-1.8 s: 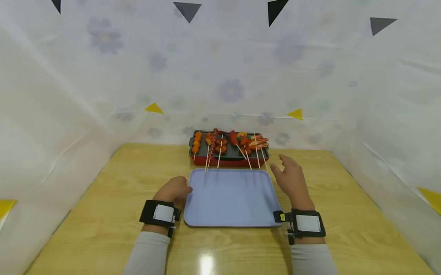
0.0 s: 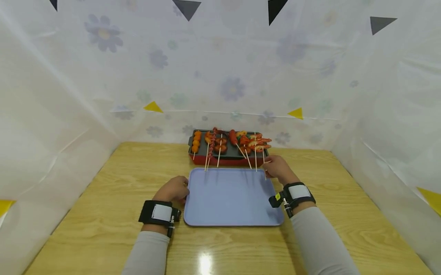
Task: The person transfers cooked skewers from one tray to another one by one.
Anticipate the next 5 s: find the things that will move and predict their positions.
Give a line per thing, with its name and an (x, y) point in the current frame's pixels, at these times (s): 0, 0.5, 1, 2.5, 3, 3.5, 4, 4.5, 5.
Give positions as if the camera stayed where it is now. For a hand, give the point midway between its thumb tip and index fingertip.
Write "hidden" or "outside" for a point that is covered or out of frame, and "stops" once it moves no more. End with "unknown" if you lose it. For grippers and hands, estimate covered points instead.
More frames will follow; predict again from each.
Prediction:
shrimp skewer: (262, 146) (266, 148) (271, 146) (271, 149) (270, 160) (271, 169) (268, 180) (265, 183) (265, 185)
right hand: (266, 162) (269, 170) (272, 170) (275, 177) (277, 187) (280, 197) (279, 208) (276, 210) (275, 210)

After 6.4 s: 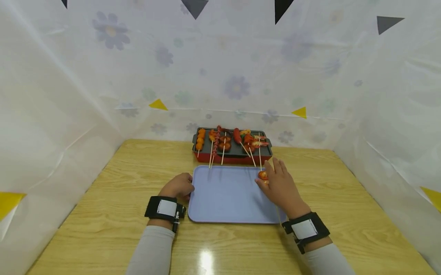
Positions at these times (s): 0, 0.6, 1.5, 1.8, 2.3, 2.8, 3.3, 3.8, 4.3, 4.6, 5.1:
right hand: (264, 171) (266, 158) (262, 156) (265, 160) (268, 164) (267, 164) (268, 167) stops

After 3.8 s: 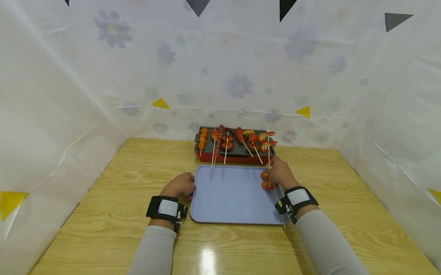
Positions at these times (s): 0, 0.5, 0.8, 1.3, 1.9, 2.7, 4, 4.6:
shrimp skewer: (268, 144) (269, 143) (269, 142) (270, 140) (272, 145) (275, 161) (266, 178) (266, 182)
right hand: (271, 168) (272, 167) (273, 167) (273, 167) (274, 174) (280, 186) (275, 209) (274, 209)

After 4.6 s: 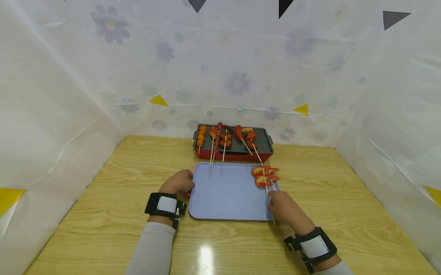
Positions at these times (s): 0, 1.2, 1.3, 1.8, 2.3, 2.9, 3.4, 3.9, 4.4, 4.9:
right hand: (272, 206) (262, 181) (262, 178) (263, 165) (262, 152) (262, 149) (259, 155) (258, 158) (257, 161) (259, 162)

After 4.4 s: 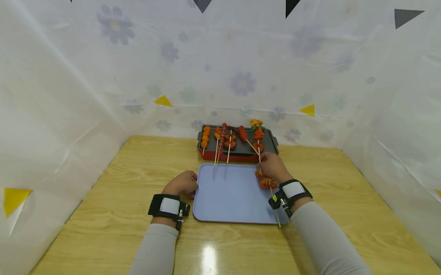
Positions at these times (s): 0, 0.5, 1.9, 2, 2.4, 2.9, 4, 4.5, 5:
mixed vegetable skewer: (258, 134) (260, 133) (268, 135) (269, 135) (270, 139) (261, 154) (258, 174) (259, 179) (257, 179)
right hand: (262, 162) (264, 164) (267, 169) (267, 169) (266, 174) (263, 190) (268, 209) (269, 210) (263, 214)

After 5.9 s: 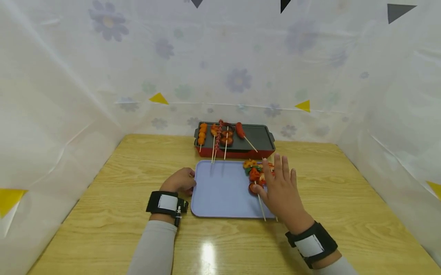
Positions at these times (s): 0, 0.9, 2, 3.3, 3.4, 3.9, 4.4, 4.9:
red sausage skewer: (241, 132) (241, 132) (241, 132) (245, 138) (246, 139) (250, 139) (253, 137) (255, 131)
right hand: (261, 174) (258, 150) (257, 147) (260, 156) stops

